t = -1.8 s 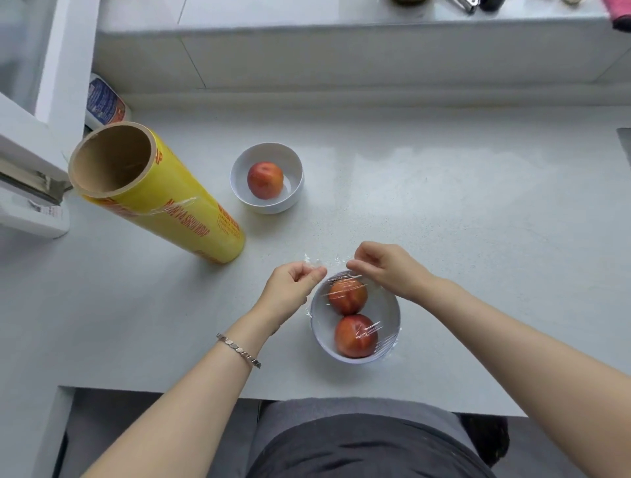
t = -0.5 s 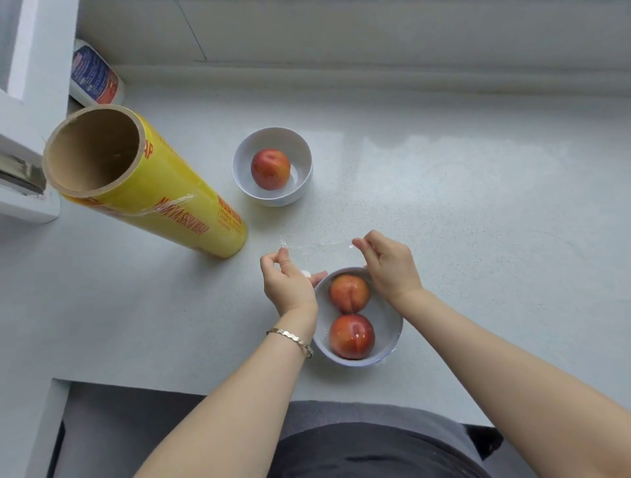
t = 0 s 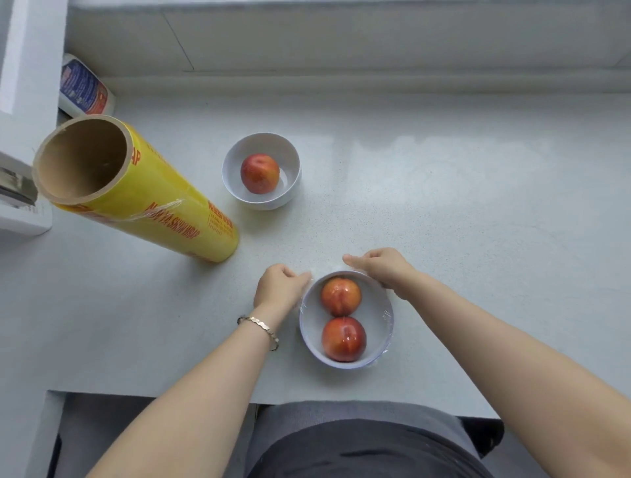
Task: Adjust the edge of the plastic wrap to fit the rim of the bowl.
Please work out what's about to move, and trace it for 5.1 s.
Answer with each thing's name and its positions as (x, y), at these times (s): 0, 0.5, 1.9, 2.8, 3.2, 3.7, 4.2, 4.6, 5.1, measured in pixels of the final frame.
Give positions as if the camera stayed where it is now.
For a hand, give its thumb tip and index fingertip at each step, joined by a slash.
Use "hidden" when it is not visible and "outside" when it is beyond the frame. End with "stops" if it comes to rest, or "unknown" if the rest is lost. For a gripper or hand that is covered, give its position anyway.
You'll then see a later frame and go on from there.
white bowl with two nectarines: (346, 319) (344, 316) (344, 304) (344, 303) (326, 305) (326, 304) (328, 304) (326, 299) (330, 297)
sheet of clear plastic wrap: (345, 312) (346, 315) (350, 303) (357, 303) (338, 302) (339, 303) (340, 301) stops
left hand: (311, 272)/(295, 280) (383, 369)/(340, 264) (388, 347)/(338, 254) (376, 351)/(354, 254) (374, 323)/(298, 261) (353, 358)/(344, 258) (356, 353)/(341, 255) (360, 314)/(302, 244) (350, 354)/(342, 251)
right hand: (342, 254)/(360, 269) (363, 271)/(365, 280) (384, 285)/(377, 292) (403, 279)/(402, 291) (387, 296)/(373, 321) (393, 278)/(390, 293) (391, 267)/(391, 281) (381, 281)/(367, 294) (394, 272)/(387, 281)

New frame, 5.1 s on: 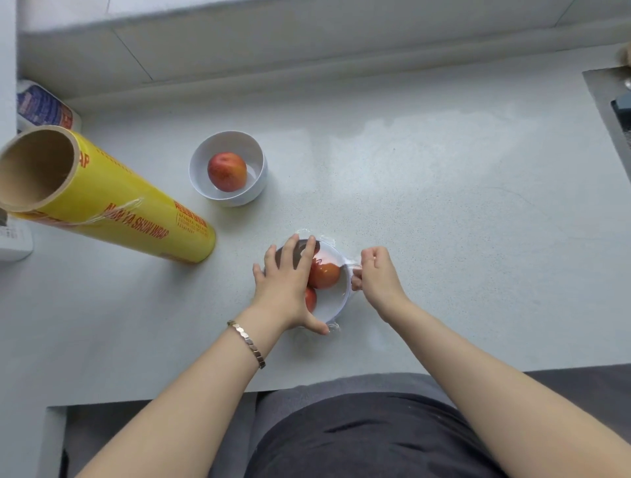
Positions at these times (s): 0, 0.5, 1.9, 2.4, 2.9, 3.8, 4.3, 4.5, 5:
white bowl with two nectarines: (310, 282) (313, 280) (310, 275) (311, 274) (316, 275) (336, 298) (330, 345) (328, 340) (327, 336)
sheet of clear plastic wrap: (314, 278) (319, 277) (317, 274) (323, 274) (322, 274) (336, 293) (332, 337) (332, 333) (335, 326)
left hand: (330, 330)/(311, 233) (333, 328)/(309, 234) (341, 311)/(312, 226) (345, 309)/(308, 227) (297, 245)/(277, 247) (294, 268)/(297, 269) (324, 291)/(330, 297) (327, 311)/(330, 287) (326, 310)/(327, 287)
right hand: (364, 247)/(359, 257) (368, 243)/(369, 251) (355, 255)/(364, 275) (376, 252)/(382, 270) (406, 239)/(395, 261) (368, 286)/(368, 264) (349, 322)/(350, 279) (366, 282)/(343, 261) (352, 244)/(366, 255)

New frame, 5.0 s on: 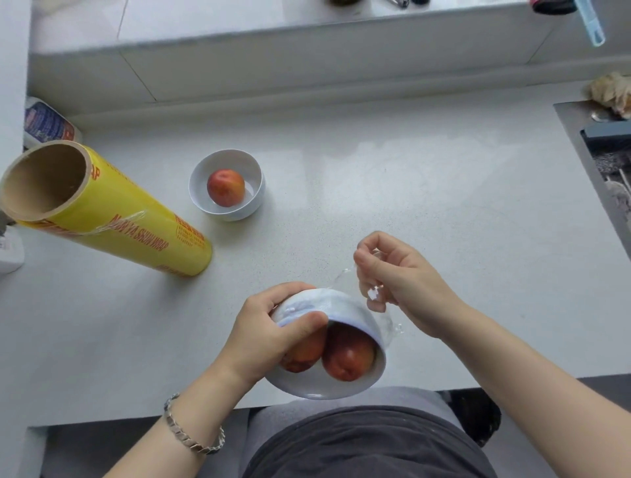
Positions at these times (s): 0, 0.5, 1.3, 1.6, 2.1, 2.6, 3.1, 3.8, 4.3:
white bowl with two nectarines: (325, 344) (331, 336) (321, 323) (318, 322) (333, 323) (335, 336) (333, 337) (335, 350) (333, 360)
sheet of clear plastic wrap: (332, 334) (335, 325) (323, 321) (319, 320) (335, 321) (336, 331) (335, 333) (340, 345) (338, 352)
left hand: (325, 318)/(324, 297) (324, 325)/(332, 283) (306, 316)/(307, 273) (298, 311)/(303, 266) (291, 279)/(304, 268) (333, 300)/(337, 282) (339, 326)/(327, 288) (348, 353)/(334, 304) (343, 359)/(332, 313)
right hand: (349, 256)/(362, 266) (342, 225)/(357, 236) (374, 294)/(350, 275) (327, 328)/(307, 272) (369, 318)/(351, 298) (345, 315)/(345, 283) (344, 276)/(339, 292) (335, 298)/(359, 324) (355, 282)/(350, 313)

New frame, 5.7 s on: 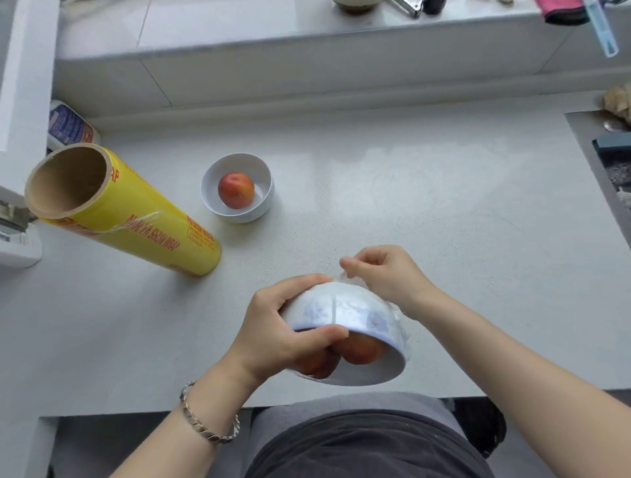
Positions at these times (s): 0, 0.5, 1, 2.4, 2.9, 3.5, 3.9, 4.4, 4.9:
white bowl with two nectarines: (342, 333) (327, 324) (331, 319) (335, 350) (335, 350) (339, 339) (334, 338) (331, 320) (339, 331)
sheet of clear plastic wrap: (344, 329) (331, 322) (333, 319) (338, 346) (338, 345) (341, 336) (335, 337) (332, 318) (340, 328)
left hand: (345, 333)/(335, 282) (325, 326)/(319, 269) (294, 280)/(306, 266) (336, 324)/(331, 298) (345, 324)/(341, 301) (343, 322)/(336, 286) (338, 326)/(321, 271) (301, 278)/(309, 263) (325, 289)/(332, 281)
right hand: (335, 259)/(344, 277) (386, 244)/(387, 252) (355, 329)/(332, 289) (347, 269)/(353, 287) (325, 287)/(358, 305) (325, 273)/(353, 287) (341, 295)/(311, 292) (367, 300)/(338, 284) (345, 305)/(343, 275)

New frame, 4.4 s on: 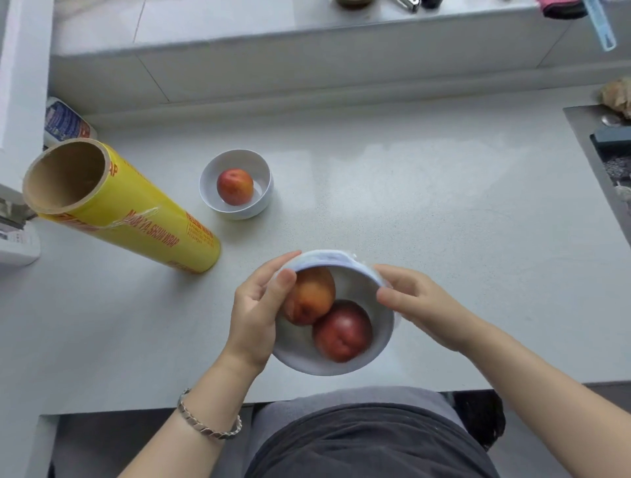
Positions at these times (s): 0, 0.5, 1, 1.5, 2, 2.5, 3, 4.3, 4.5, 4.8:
white bowl with two nectarines: (332, 313) (340, 324) (328, 335) (337, 340) (342, 364) (343, 333) (341, 316) (347, 310) (348, 323) (341, 329)
sheet of clear plastic wrap: (333, 311) (341, 321) (332, 330) (341, 336) (346, 358) (347, 328) (344, 313) (348, 308) (349, 320) (342, 325)
left hand: (302, 271)/(310, 257) (326, 283)/(333, 276) (327, 308)/(324, 288) (344, 312)/(340, 294) (346, 350)/(344, 321) (351, 311)/(345, 292) (352, 310)/(344, 266) (312, 260)/(331, 265) (342, 283)/(349, 268) (340, 294)/(334, 277)
right hand: (368, 293)/(338, 278) (346, 298)/(344, 269) (353, 267)/(359, 283) (326, 290)/(352, 295) (376, 219)/(384, 244) (336, 255)/(351, 273) (332, 247)/(342, 260) (364, 286)/(351, 281) (351, 293)/(343, 290) (344, 272)/(342, 274)

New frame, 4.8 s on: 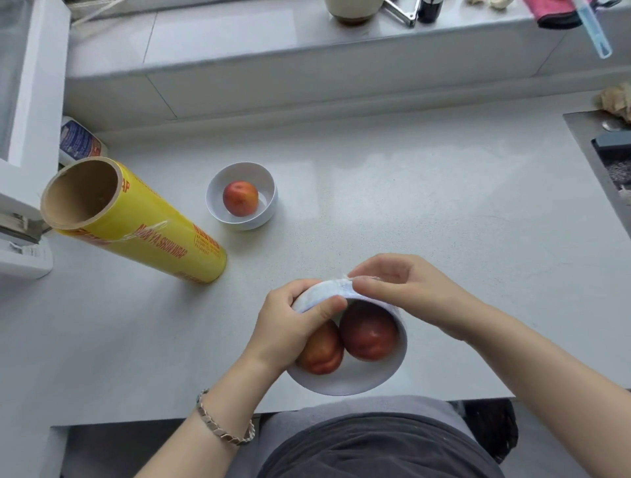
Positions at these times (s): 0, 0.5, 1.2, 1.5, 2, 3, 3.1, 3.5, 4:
white bowl with two nectarines: (346, 337) (346, 348) (354, 350) (345, 336) (339, 344) (345, 341) (340, 341) (335, 349) (334, 346)
sheet of clear plastic wrap: (347, 333) (348, 341) (357, 347) (348, 334) (340, 342) (346, 338) (341, 338) (338, 345) (336, 342)
left hand: (344, 303)/(338, 286) (357, 342)/(349, 298) (351, 355)/(351, 288) (337, 341)/(326, 286) (338, 341)/(320, 274) (330, 302)/(331, 312) (328, 305)/(330, 306) (337, 326)/(333, 307) (335, 322)/(332, 301)
right hand: (348, 281)/(345, 283) (345, 253)/(356, 271) (350, 305)/(365, 314) (378, 266)/(374, 262) (343, 327)/(327, 310) (350, 271)/(345, 284) (347, 278)/(346, 287) (351, 273)/(359, 296) (334, 267)/(348, 298)

